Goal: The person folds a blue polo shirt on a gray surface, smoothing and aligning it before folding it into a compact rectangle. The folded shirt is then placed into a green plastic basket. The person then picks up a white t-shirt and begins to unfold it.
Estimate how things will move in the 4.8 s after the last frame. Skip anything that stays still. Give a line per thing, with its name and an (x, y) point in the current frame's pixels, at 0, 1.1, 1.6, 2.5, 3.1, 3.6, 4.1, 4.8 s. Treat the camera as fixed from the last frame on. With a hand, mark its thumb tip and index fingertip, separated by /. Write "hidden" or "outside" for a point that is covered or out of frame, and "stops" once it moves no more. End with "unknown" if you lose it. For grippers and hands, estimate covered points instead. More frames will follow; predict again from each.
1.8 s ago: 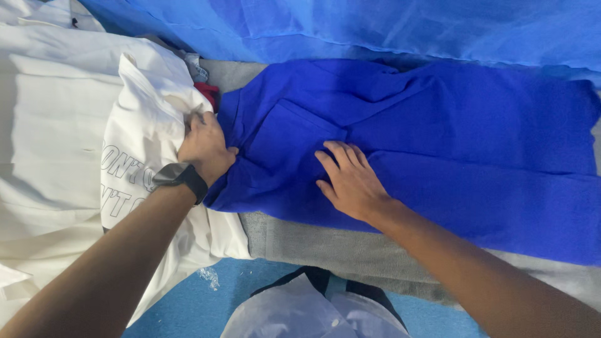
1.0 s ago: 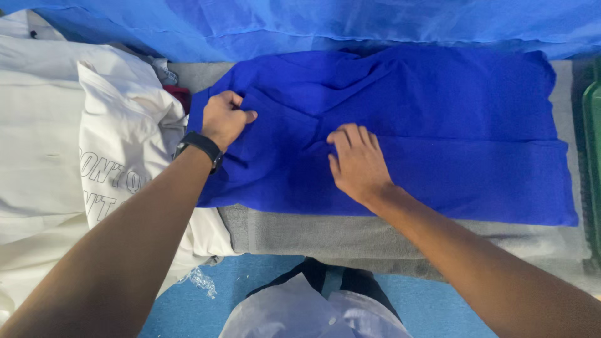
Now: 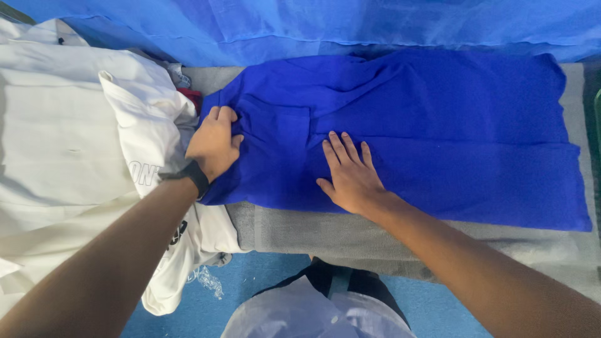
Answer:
blue polo shirt: (390, 139) (389, 142) (389, 142) (383, 145) (396, 151) (400, 152) (395, 147) (409, 134)
white t-shirt with black lettering: (155, 169) (196, 162) (271, 138) stops
left hand: (241, 139)/(233, 117) (273, 128)/(253, 112) (266, 71)/(255, 67) (267, 71)/(257, 60) (260, 96)/(254, 70) (352, 123)/(370, 111) (340, 65)/(328, 54) (327, 41)/(314, 28)
right hand: (319, 181)/(326, 141) (387, 176)/(390, 157) (431, 94)/(433, 81) (412, 103)/(419, 89) (422, 150)/(420, 134) (475, 122)/(473, 100) (509, 78)/(495, 62) (565, 74)/(570, 54)

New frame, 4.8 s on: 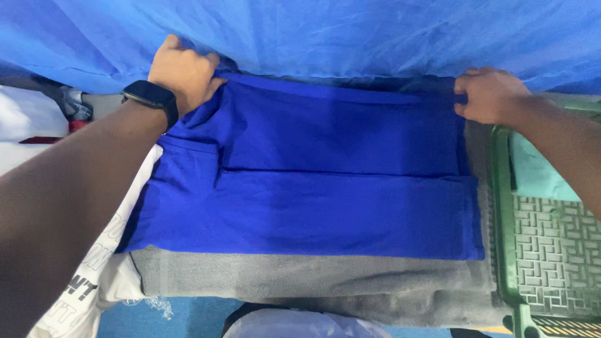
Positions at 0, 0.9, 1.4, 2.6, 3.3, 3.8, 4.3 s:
blue polo shirt: (319, 171) (325, 191) (320, 202) (332, 193) (322, 192) (327, 198) (323, 197)
left hand: (222, 82)/(205, 69) (406, 199)/(419, 188) (454, 219)/(470, 181) (253, 135)/(266, 115) (253, 133)/(264, 115) (239, 117)/(247, 114) (251, 187)/(259, 178)
right hand: (455, 108)/(459, 89) (508, 112)/(514, 109) (509, 171)/(505, 159) (455, 170)/(461, 175) (433, 186)/(450, 167) (463, 185)/(458, 173) (477, 202)/(471, 190)

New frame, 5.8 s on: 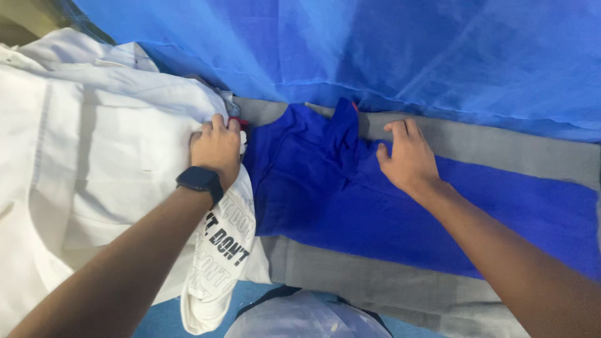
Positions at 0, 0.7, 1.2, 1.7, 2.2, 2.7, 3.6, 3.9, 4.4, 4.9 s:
blue polo shirt: (413, 199) (413, 198) (399, 194) (402, 199) (414, 203) (404, 201) (409, 208) stops
left hand: (232, 151)/(228, 132) (249, 169)/(244, 145) (237, 166)/(232, 147) (267, 159)/(261, 138) (294, 122)/(310, 150) (292, 176)/(288, 169) (280, 122)/(270, 128) (261, 120)/(255, 118) (262, 112)/(253, 112) (264, 98)/(266, 107)
right hand: (381, 147)/(390, 127) (354, 140)/(361, 124) (323, 137)/(351, 119) (347, 142)/(361, 121) (353, 180)/(334, 177) (317, 214)/(326, 198) (370, 182)/(376, 189) (383, 176)/(390, 186) (381, 186)/(406, 157) (364, 192)/(375, 161)

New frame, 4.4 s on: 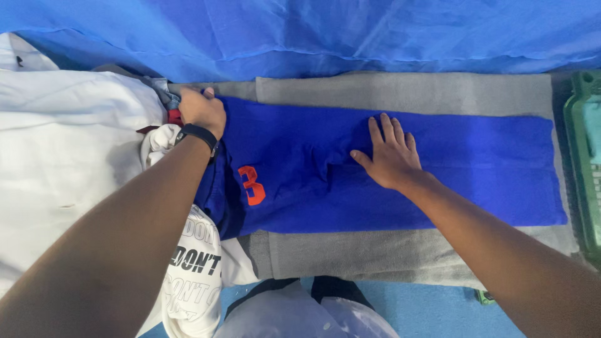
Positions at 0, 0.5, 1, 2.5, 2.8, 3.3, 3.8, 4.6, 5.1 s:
left hand: (209, 91)/(198, 93) (208, 75)/(213, 85) (224, 102)/(209, 93) (258, 177)/(230, 177) (252, 189)/(246, 192) (280, 175)/(262, 140) (285, 182)/(264, 145) (320, 182)/(327, 146) (317, 144)/(298, 140)
right hand: (354, 152)/(374, 118) (338, 163)/(345, 128) (333, 168)/(336, 131) (317, 179)/(327, 168) (317, 187)/(321, 183) (297, 205)/(299, 165) (306, 211)/(311, 169) (460, 166)/(457, 150) (490, 158)/(497, 144)

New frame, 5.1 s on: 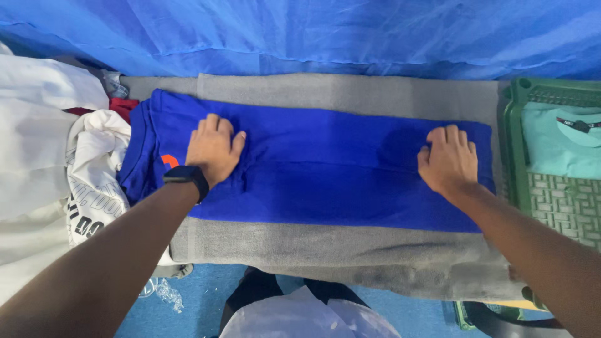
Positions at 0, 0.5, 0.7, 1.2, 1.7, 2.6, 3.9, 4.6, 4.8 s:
blue polo shirt: (315, 164) (315, 164) (315, 164) (315, 164) (310, 162) (312, 165) (277, 161) stops
left hand: (243, 135)/(230, 132) (219, 127)/(181, 105) (214, 117)/(180, 106) (211, 119)/(176, 106) (298, 157)/(269, 129) (346, 171)/(332, 140) (326, 211)/(334, 209) (319, 200)/(316, 195) (327, 160)/(317, 151)
right hand: (424, 153)/(432, 139) (433, 135)/(463, 114) (419, 134)/(441, 109) (425, 137)/(452, 115) (444, 154)/(496, 150) (454, 140)/(469, 123) (361, 194)/(362, 193) (361, 165)/(366, 155) (353, 160)/(357, 126)

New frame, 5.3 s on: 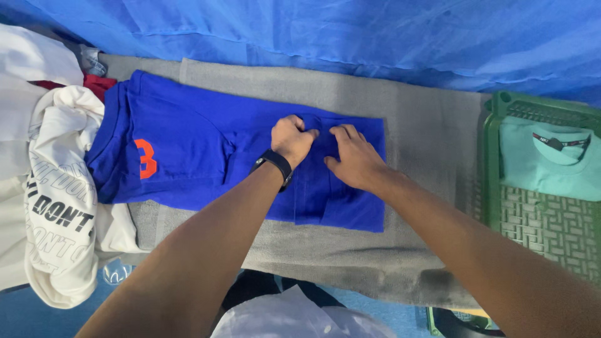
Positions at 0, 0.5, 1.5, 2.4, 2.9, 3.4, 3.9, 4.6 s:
left hand: (315, 133)/(303, 131) (324, 133)/(323, 115) (330, 143)/(325, 120) (350, 186)/(349, 185) (327, 196)/(323, 185) (333, 139)/(330, 134) (344, 130)/(323, 129) (326, 130)/(324, 119)
right hand: (328, 162)/(334, 129) (322, 157)/(335, 123) (361, 175)/(374, 148) (360, 196)/(361, 182) (349, 198)/(351, 173) (341, 204)/(341, 176) (334, 205)/(338, 170) (329, 213)/(326, 181)

